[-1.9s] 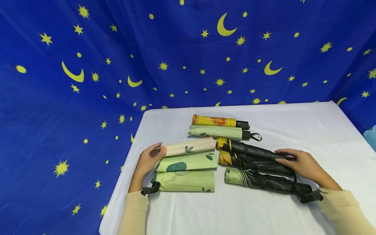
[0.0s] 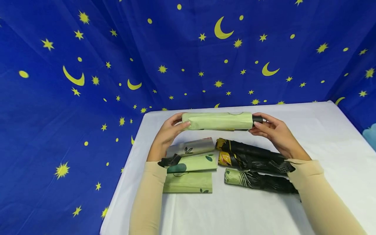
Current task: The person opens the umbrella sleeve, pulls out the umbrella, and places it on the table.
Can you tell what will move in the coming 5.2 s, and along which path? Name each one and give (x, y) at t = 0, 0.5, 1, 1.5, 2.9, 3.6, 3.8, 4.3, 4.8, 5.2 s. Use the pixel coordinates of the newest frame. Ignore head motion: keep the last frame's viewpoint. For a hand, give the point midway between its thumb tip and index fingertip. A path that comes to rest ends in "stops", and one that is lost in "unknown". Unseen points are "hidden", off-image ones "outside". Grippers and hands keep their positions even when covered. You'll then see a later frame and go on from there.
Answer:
light green umbrella sleeve with pale fruit print: (217, 121) (204, 157) (197, 168) (197, 167) (197, 169) (199, 168) (198, 168) (195, 166) stops
black folded umbrella with pink tip: (223, 121) (212, 157) (207, 167) (208, 166) (220, 167) (226, 166) (227, 166) (233, 165) (234, 165) (237, 165)
left hand: (187, 119) (177, 152) (167, 168) (167, 171) (167, 175) (168, 174) (167, 174) (163, 173) stops
right hand: (253, 121) (247, 156) (247, 166) (248, 162) (256, 165) (263, 163) (264, 163) (269, 162) (270, 162) (272, 161)

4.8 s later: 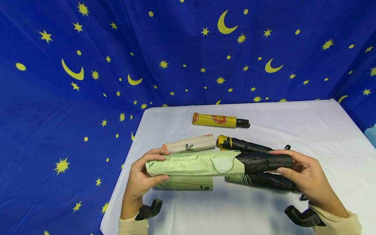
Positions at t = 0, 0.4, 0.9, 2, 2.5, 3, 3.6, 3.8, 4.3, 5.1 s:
light green umbrella sleeve with pale fruit print: (195, 164) (195, 164) (195, 163) (191, 165) (189, 164) (188, 164) (186, 163) (185, 163) (182, 161) (175, 158)
black folded umbrella with pink tip: (236, 163) (239, 163) (242, 162) (246, 163) (249, 162) (251, 162) (256, 161) (256, 161) (259, 160) (270, 159)
left hand: (164, 169) (164, 168) (163, 167) (159, 168) (157, 167) (156, 167) (154, 167) (153, 167) (151, 167) (146, 162)
right hand: (273, 160) (275, 160) (279, 160) (283, 159) (286, 158) (288, 158) (292, 157) (293, 157) (296, 156) (305, 155)

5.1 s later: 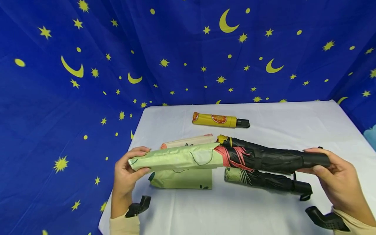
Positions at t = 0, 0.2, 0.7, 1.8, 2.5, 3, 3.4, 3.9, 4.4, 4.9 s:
light green umbrella sleeve with pale fruit print: (175, 157) (170, 150) (176, 127) (186, 133) stops
black folded umbrella with pink tip: (270, 159) (271, 151) (257, 133) (250, 138) stops
yellow umbrella sleeve with orange slice print: (214, 119) (214, 119) (214, 119) (214, 119) (216, 118) (216, 109) (213, 128) (207, 189) (206, 191) (205, 186)
black folded umbrella with light green tip: (222, 120) (222, 120) (222, 120) (222, 120) (223, 119) (223, 110) (223, 129) (219, 189) (219, 190) (220, 184)
left hand: (146, 161) (143, 152) (156, 129) (159, 129) (193, 110) (194, 104) (187, 126) (179, 187) (180, 187) (180, 181)
right hand: (306, 156) (308, 149) (286, 133) (273, 136) (243, 123) (244, 115) (256, 128) (251, 184) (249, 186) (251, 182)

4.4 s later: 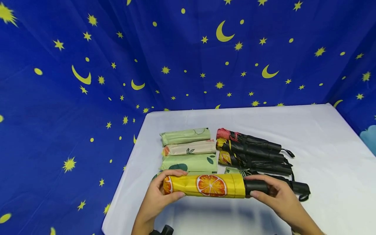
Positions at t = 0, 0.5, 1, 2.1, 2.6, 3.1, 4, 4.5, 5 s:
yellow umbrella sleeve with orange slice print: (204, 185) (203, 182) (201, 181) (199, 174) (199, 172) (199, 173) (196, 171) (192, 170) (189, 168)
black folded umbrella with light green tip: (217, 186) (219, 183) (223, 182) (235, 174) (238, 173) (241, 173) (245, 172) (247, 171) (250, 170)
left hand: (181, 185) (181, 180) (178, 180) (175, 172) (174, 171) (175, 171) (169, 169) (166, 169) (163, 168)
right hand: (246, 185) (248, 181) (254, 178) (267, 172) (269, 171) (273, 171) (278, 170) (280, 169) (282, 169)

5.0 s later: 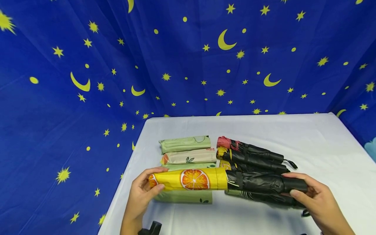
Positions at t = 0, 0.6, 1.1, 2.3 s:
yellow umbrella sleeve with orange slice print: (188, 179) (187, 179) (185, 177) (179, 174)
black folded umbrella with light green tip: (251, 181) (255, 182) (259, 181) (268, 177)
left hand: (161, 178) (160, 177) (159, 176) (153, 175)
right hand: (285, 181) (289, 181) (294, 182) (300, 179)

